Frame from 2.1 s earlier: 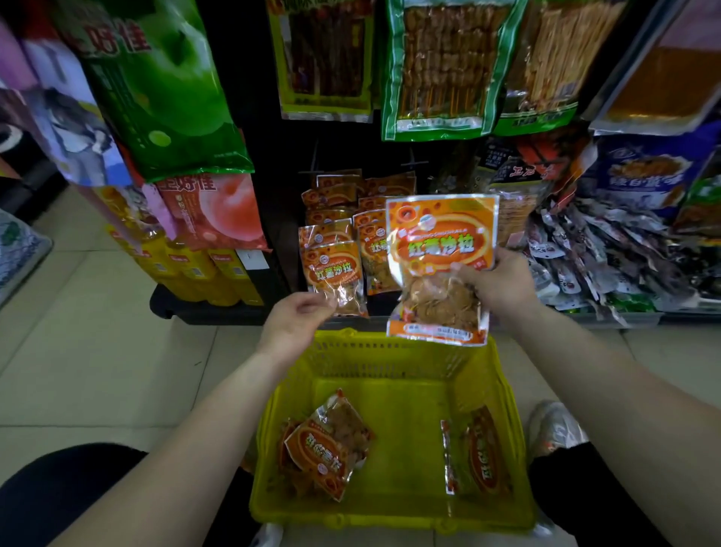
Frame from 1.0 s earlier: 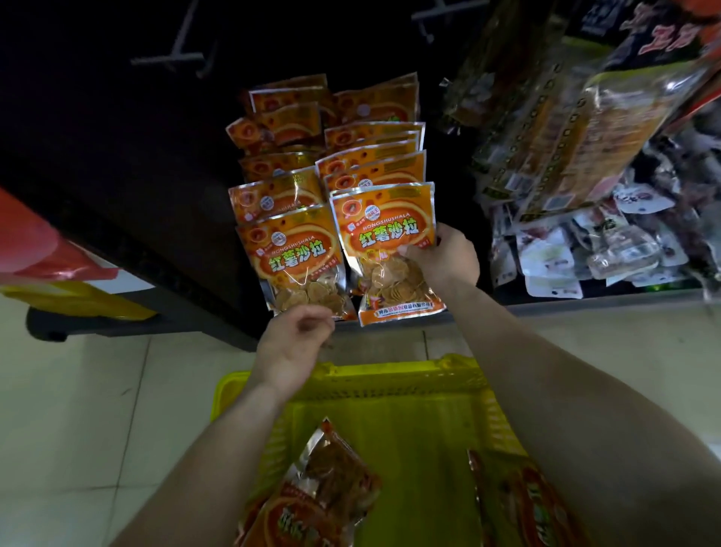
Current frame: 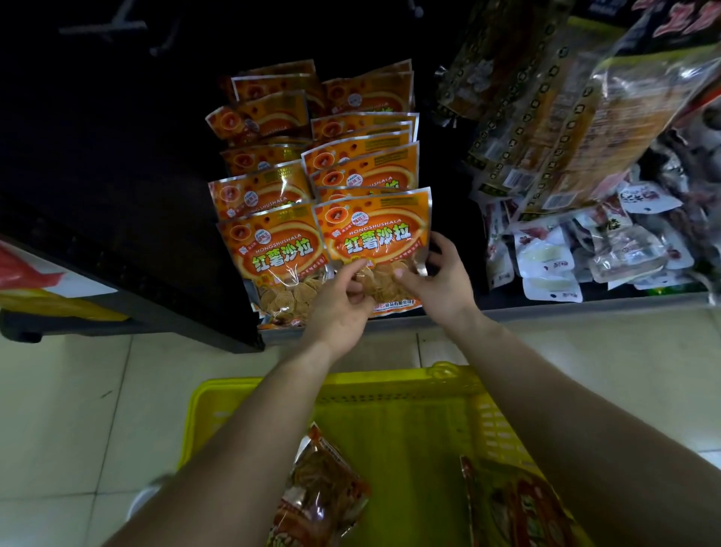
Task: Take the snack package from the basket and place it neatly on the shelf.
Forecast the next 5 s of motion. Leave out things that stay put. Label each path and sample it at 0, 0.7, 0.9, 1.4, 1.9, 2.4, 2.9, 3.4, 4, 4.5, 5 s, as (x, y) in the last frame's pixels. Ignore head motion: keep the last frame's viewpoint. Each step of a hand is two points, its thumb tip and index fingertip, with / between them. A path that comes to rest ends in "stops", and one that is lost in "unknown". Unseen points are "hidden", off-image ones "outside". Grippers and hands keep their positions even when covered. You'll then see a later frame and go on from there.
orange sweet potato snack packets: (377, 250) (378, 250) (375, 253) (368, 263) stops
pair of orange sweet potato snack packets: (319, 498) (319, 498) (319, 498) (319, 498) (319, 498) (327, 511) (313, 522) (317, 519) (355, 515) (350, 486) outside
left hand: (372, 294)/(367, 257) (367, 282)/(366, 253) (368, 294)/(368, 268) (289, 452)/(293, 422) outside/(206, 543) (194, 524)/(198, 507) (189, 527)/(192, 513) (188, 516)/(192, 509) (192, 516)/(198, 509) (222, 512)/(222, 501) unknown
right hand: (394, 270)/(425, 242) (408, 278)/(398, 270) (411, 291)/(405, 280) (454, 392)/(438, 380) outside/(338, 522) (303, 504)/(299, 486) (291, 519)/(282, 512) (276, 511)/(270, 504) (313, 495)/(311, 481) (364, 483)/(366, 493) outside

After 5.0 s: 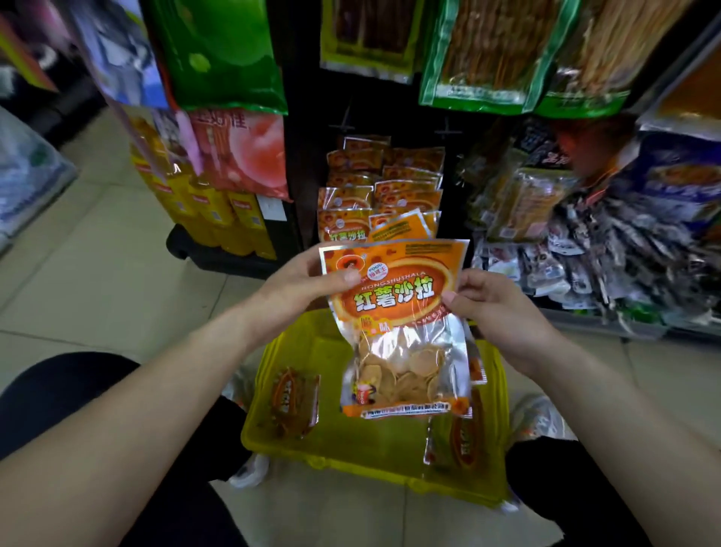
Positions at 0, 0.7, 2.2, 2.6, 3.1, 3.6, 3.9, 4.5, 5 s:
pair of orange sweet potato snack packets: (401, 327) (420, 306) (394, 291) (392, 301) (425, 229) (406, 243) (407, 241) stops
left hand: (360, 275)/(362, 252) (373, 262)/(356, 245) (358, 260)/(353, 261) (357, 275)/(350, 277) (363, 234)/(360, 228) (380, 264)/(383, 256) (396, 265)/(393, 247) stops
right hand: (441, 294)/(442, 303) (446, 274)/(445, 287) (426, 248)/(424, 280) (413, 269)/(415, 278) (448, 204)/(449, 211) (420, 225)/(423, 230) (424, 226)/(426, 230) (420, 258)/(444, 253) (415, 269)/(433, 251)

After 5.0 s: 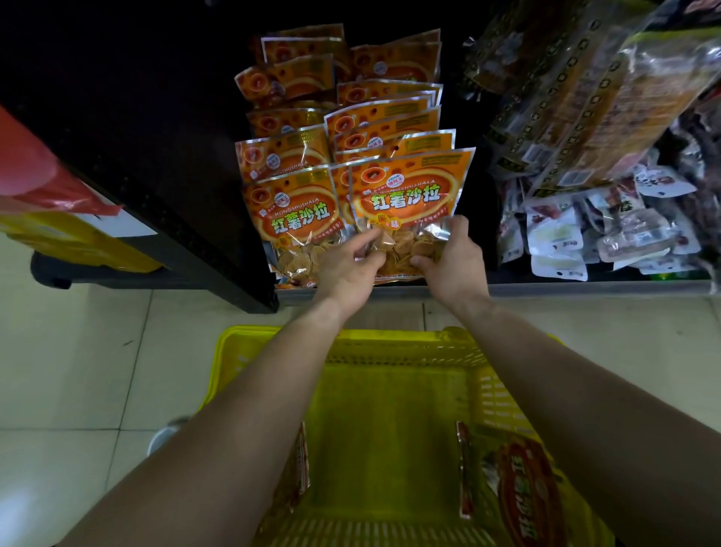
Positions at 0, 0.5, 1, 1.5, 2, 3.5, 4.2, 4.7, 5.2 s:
pair of orange sweet potato snack packets: (406, 217) (401, 229) (402, 227) (402, 240) (400, 229) (401, 250) stops
orange sweet potato snack packet: (513, 482) (513, 482) (513, 482) (513, 482) (513, 482) (513, 491) (450, 444) (284, 429) (193, 391)
left hand: (382, 253)/(381, 229) (381, 262)/(380, 237) (377, 249)/(376, 229) (373, 265)/(370, 244) (387, 235)/(374, 203) (556, 475)/(529, 455) (462, 481)/(465, 485) (195, 522)/(173, 503) (87, 461)/(96, 444)
right hand: (417, 259)/(441, 224) (412, 267)/(437, 237) (407, 256)/(433, 228) (410, 263)/(447, 245) (431, 219)/(448, 233) (597, 454)/(591, 449) (501, 483)/(467, 431) (298, 463)/(300, 450) (284, 411)/(284, 408)

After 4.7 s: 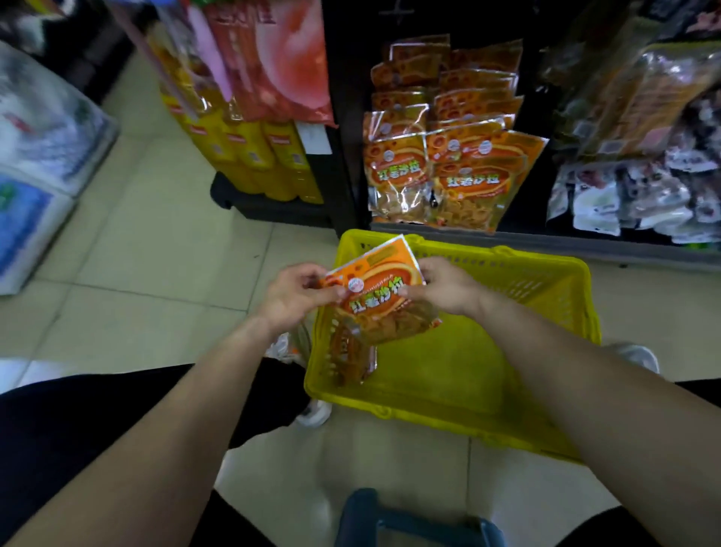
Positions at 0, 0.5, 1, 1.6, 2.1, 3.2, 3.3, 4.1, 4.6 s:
orange sweet potato snack packet: (381, 293) (326, 256) (314, 249) (398, 219) (426, 191) (359, 192) (357, 195) stops
orange snack packet with folded corner: (353, 355) (353, 355) (352, 360) (469, 271) (487, 243) (363, 211) (358, 214) stops
orange sweet potato snack packets: (398, 177) (398, 177) (398, 177) (398, 177) (398, 177) (398, 177) (398, 177) (398, 164) (399, 156)
left hand: (351, 292)/(338, 285) (297, 258)/(298, 254) (289, 250)/(291, 246) (377, 221)/(379, 217) (439, 208)/(412, 183) (330, 180)/(323, 188) stops
right hand: (397, 294)/(398, 289) (384, 278)/(383, 278) (343, 352)/(351, 335) (469, 237)/(469, 238) (495, 191)/(496, 203) (413, 133)/(424, 127) (408, 125)/(414, 114) unknown

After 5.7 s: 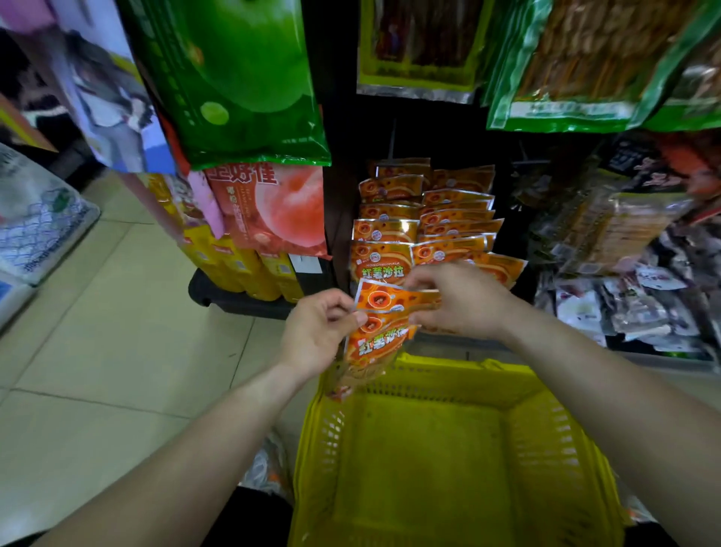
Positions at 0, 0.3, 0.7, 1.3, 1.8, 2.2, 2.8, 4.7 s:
orange sweet potato snack packet: (381, 321) (421, 334) (447, 331) (512, 272) (479, 306) (474, 311) (472, 307) (456, 304)
orange snack packet with folded corner: (375, 346) (418, 366) (449, 351) (516, 284) (478, 317) (473, 321) (470, 317) (455, 312)
orange sweet potato snack packets: (381, 264) (381, 264) (381, 264) (393, 275) (390, 269) (390, 270) (394, 276) (390, 255)
left hand: (364, 314)/(357, 322) (394, 304)/(389, 317) (426, 314)/(414, 302) (413, 299)/(399, 266) (387, 270)/(391, 263) (390, 265)/(392, 259) (390, 252)/(391, 248) (389, 218)/(386, 216)
right hand: (405, 323)/(403, 295) (425, 339)/(435, 296) (456, 312)/(458, 308) (541, 247)/(521, 236) (475, 271)/(469, 264) (473, 271)/(467, 264) (469, 265)/(465, 258) (451, 269)/(448, 264)

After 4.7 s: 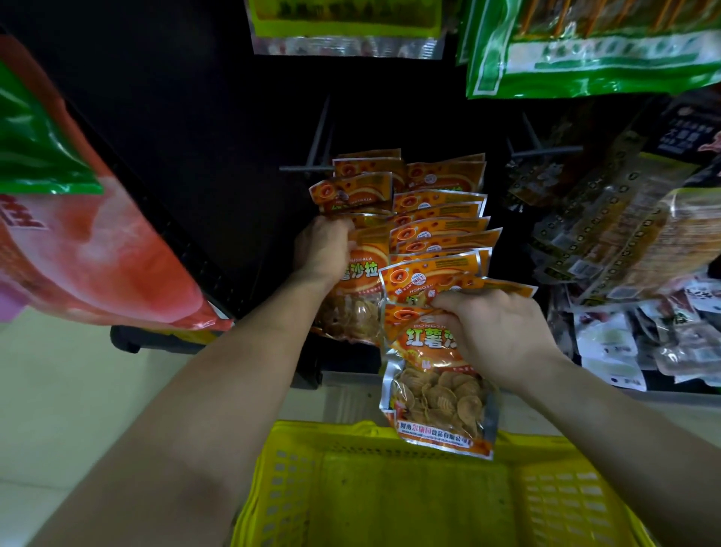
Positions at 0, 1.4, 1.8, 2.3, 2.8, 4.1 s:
orange sweet potato snack packet: (440, 363) (354, 297) (351, 300) (349, 303) (342, 306) (333, 302)
orange snack packet with folded corner: (439, 377) (354, 313) (356, 313) (363, 318) (364, 324) (359, 331)
orange sweet potato snack packets: (354, 282) (330, 265) (327, 247) stops
left hand: (350, 233)/(347, 229) (349, 238)/(349, 232) (358, 327)/(337, 299) (367, 342)/(328, 316) (366, 346)/(326, 326) (397, 384)/(364, 328)
right hand: (430, 312)/(427, 302) (365, 256)/(364, 252) (362, 256)/(360, 251) (350, 273)/(346, 252) (350, 289)/(348, 231) (428, 391)/(441, 350)

